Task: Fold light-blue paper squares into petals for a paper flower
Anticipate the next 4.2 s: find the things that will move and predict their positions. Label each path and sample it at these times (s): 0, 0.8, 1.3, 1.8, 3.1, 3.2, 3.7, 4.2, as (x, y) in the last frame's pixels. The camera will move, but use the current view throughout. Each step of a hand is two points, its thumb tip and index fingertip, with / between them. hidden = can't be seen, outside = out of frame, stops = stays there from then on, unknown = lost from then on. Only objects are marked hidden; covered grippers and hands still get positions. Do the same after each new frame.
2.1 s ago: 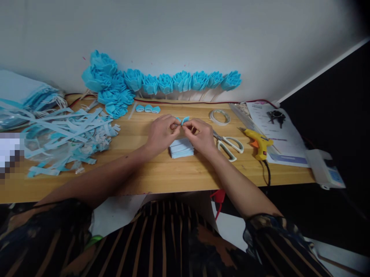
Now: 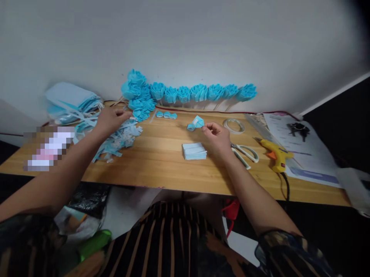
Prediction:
light-blue folded paper petal: (198, 122) (195, 124) (192, 136) (198, 129) (194, 131) stops
left hand: (130, 114)/(127, 120) (191, 123)/(190, 127) (190, 133)/(189, 136) (193, 131)/(193, 134) (190, 131)/(192, 134) (190, 131)/(192, 134) (192, 127)/(191, 128) (193, 130)/(191, 132)
right hand: (202, 128)/(202, 130) (201, 129)/(199, 131) (195, 134)/(194, 135) (200, 130)/(200, 133) (197, 133)/(194, 135) stops

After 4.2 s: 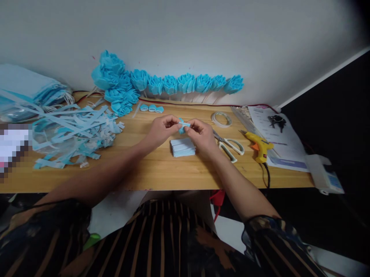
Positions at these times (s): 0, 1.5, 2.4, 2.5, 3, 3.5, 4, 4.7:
right hand: (184, 128)/(184, 130) (185, 127)/(184, 129) (188, 125)/(184, 127) (189, 123)/(187, 119) (184, 128)/(183, 116) (186, 126)/(183, 127) (186, 127)/(185, 128) (185, 128)/(183, 131)

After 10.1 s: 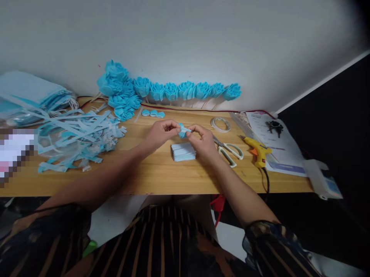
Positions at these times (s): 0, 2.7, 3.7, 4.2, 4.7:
light-blue folded paper petal: (183, 132) hidden (178, 129) (177, 126) (189, 119)
left hand: (180, 130)/(179, 131) (175, 117)/(171, 127) (174, 119)/(174, 122) (173, 123)/(171, 125) (173, 125)/(177, 124)
right hand: (187, 133)/(185, 134) (140, 93)/(130, 93) (182, 128)/(182, 129) (181, 118)/(180, 123) (192, 117)/(196, 119)

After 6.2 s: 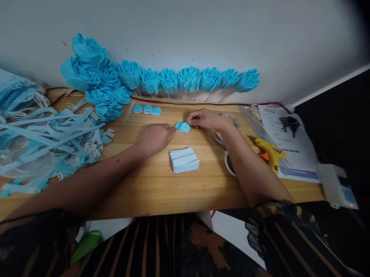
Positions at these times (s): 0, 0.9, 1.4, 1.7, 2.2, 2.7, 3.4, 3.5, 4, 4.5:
light-blue folded paper petal: (185, 127) (184, 129) (185, 130) (185, 127) (185, 130) (185, 129) (184, 132) (180, 128) (176, 126) (176, 127)
light-blue folded paper petal: (179, 125) (179, 125) (179, 127) (179, 126) (179, 127) (179, 127) (178, 134) (176, 130) (172, 123) (172, 124)
right hand: (186, 124)/(189, 126) (187, 125)/(188, 127) (189, 126)/(187, 127) (187, 121)/(182, 120) (189, 124)/(181, 129) (199, 125)/(186, 118) (196, 129)/(184, 120) (193, 128)/(182, 116) (189, 129)/(180, 115) (192, 131)/(182, 129)

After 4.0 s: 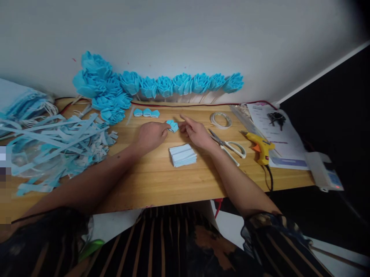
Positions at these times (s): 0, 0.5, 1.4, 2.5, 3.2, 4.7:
light-blue folded paper petal: (156, 114) (156, 114) (156, 114) (156, 114) (170, 107) (177, 124)
left hand: (164, 129)/(169, 127) (164, 131)/(169, 129) (164, 131)/(169, 130) (173, 132)/(171, 138) (173, 121)/(171, 132) (179, 130)/(174, 128)
right hand: (186, 128)/(177, 116) (189, 129)/(180, 128) (180, 125)/(169, 117) (164, 116)/(157, 111) (175, 109)/(177, 110) (179, 127)/(176, 116)

